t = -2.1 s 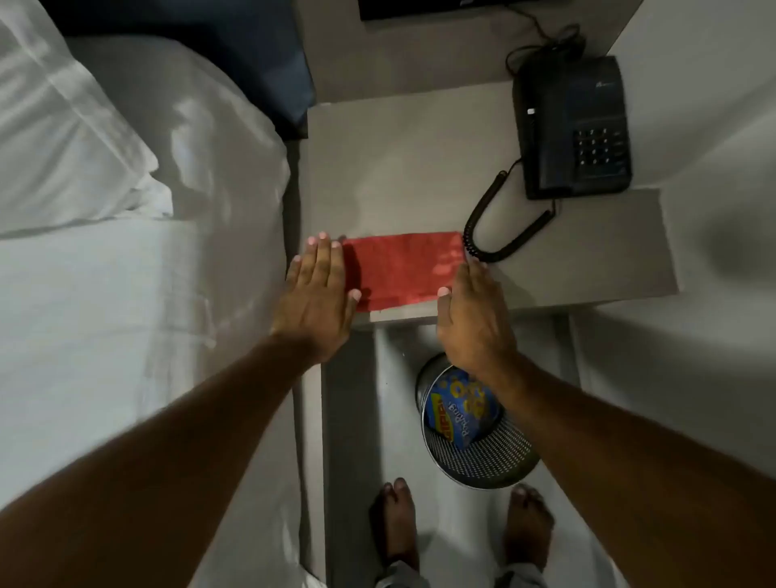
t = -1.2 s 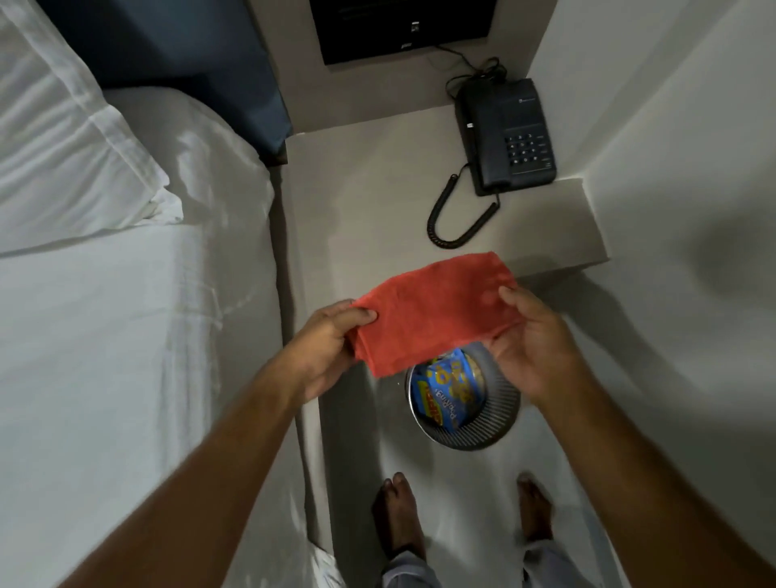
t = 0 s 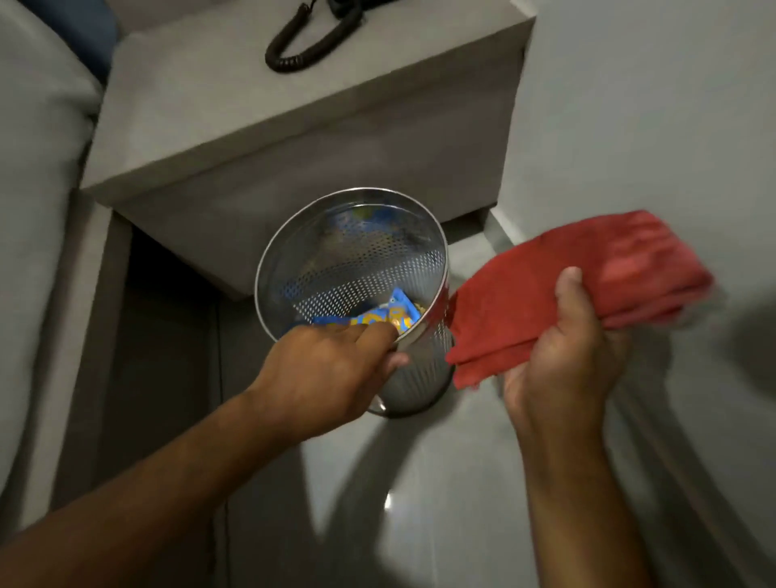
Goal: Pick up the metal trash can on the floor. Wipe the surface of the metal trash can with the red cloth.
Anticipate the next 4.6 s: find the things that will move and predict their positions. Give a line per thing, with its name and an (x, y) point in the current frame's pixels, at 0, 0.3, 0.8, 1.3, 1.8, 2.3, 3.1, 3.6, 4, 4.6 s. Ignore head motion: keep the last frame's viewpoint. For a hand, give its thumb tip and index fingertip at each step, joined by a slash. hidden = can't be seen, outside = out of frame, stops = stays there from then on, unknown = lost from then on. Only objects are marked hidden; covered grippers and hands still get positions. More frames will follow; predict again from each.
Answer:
red cloth: (570, 291) (551, 297) (506, 276) (481, 390) (470, 396) (455, 401) (495, 430) (412, 383) (410, 385) (475, 451)
perforated metal trash can: (361, 297) (371, 312) (386, 338) (379, 342) (365, 356) (341, 362) (397, 342) (403, 356) (403, 349) (374, 384)
left hand: (399, 354)/(379, 346) (394, 337)/(357, 351) (379, 189)/(345, 226) (368, 196)/(341, 240) (327, 228)/(310, 281) (353, 212)/(323, 259) (361, 213)/(336, 279) (355, 254)/(332, 335) (400, 235)/(353, 285) (309, 248)/(312, 313)
right hand: (558, 274)/(563, 260) (548, 278)/(548, 267) (474, 273)/(465, 262) (434, 383)/(475, 346) (401, 385)/(452, 329) (387, 400)/(445, 342) (446, 414)/(485, 377) (337, 409)/(398, 332) (333, 414)/(397, 329) (434, 451)/(481, 401)

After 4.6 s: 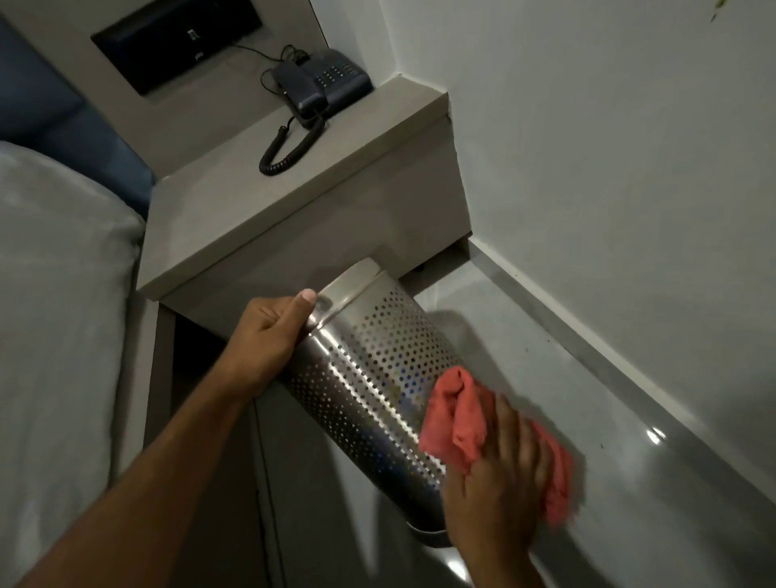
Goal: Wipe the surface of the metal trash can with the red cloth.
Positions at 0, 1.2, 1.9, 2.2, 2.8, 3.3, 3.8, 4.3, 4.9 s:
red cloth: (487, 436) (408, 434) (485, 433) (351, 336) (429, 404) (498, 399) (470, 383) (427, 365) (500, 445)
perforated metal trash can: (386, 394) (407, 391) (378, 377) (400, 386) (381, 379) (403, 353) (387, 352) (396, 380) (388, 393)
left hand: (308, 287)/(317, 335) (309, 288)/(298, 341) (300, 292)/(297, 345) (315, 303)/(325, 320) (316, 292)/(303, 337) (308, 292)/(305, 343) (285, 300)/(309, 340) (315, 281)/(330, 336) (303, 311)/(313, 365)
right hand: (451, 445)/(484, 391) (336, 444)/(367, 350) (426, 402)/(459, 361) (314, 358)/(324, 292) (375, 418)/(414, 342) (476, 429)/(508, 375) (424, 394)/(449, 331) (368, 377)/(395, 304) (457, 427)/(499, 395)

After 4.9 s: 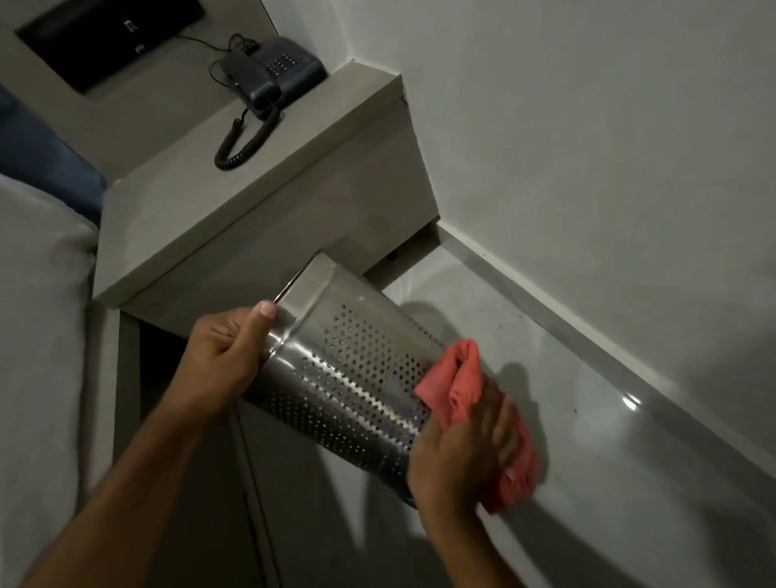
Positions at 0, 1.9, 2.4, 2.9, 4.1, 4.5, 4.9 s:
red cloth: (478, 418) hidden (510, 390) (463, 393) (470, 336) (370, 322) (484, 337)
perforated metal trash can: (361, 376) hidden (381, 384) (375, 389) (372, 357) (373, 366) (367, 357)

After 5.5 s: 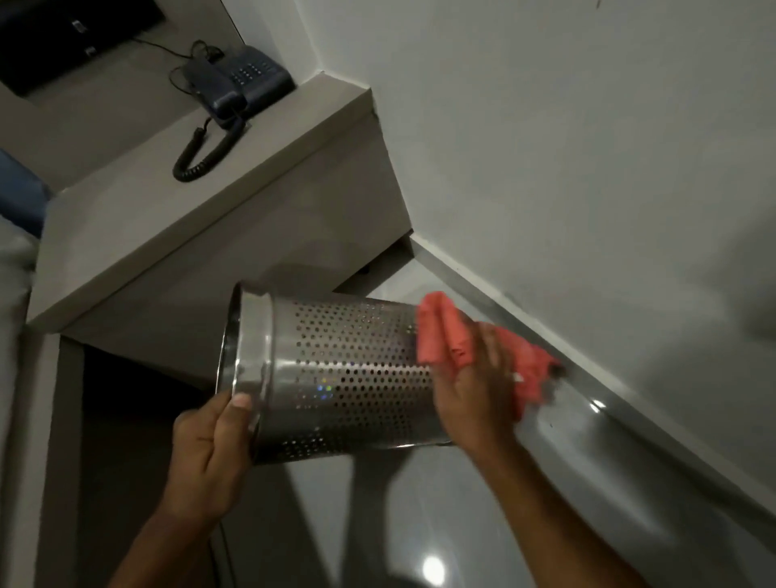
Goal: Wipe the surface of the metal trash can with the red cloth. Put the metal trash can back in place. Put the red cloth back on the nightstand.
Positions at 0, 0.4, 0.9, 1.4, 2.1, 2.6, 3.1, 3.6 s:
red cloth: (479, 352) (335, 286) (487, 336) (449, 320) hidden hidden (8, 126) (107, 227)
perforated metal trash can: (346, 376) (365, 367) (375, 353) (319, 330) stops
left hand: (241, 389)/(242, 435) (276, 373)/(268, 420) (372, 343)/(340, 374) (367, 346)/(355, 346) unknown
right hand: (429, 338)/(447, 300) (293, 299)/(302, 262) (470, 339)/(460, 339) (466, 272)/(412, 280) unknown

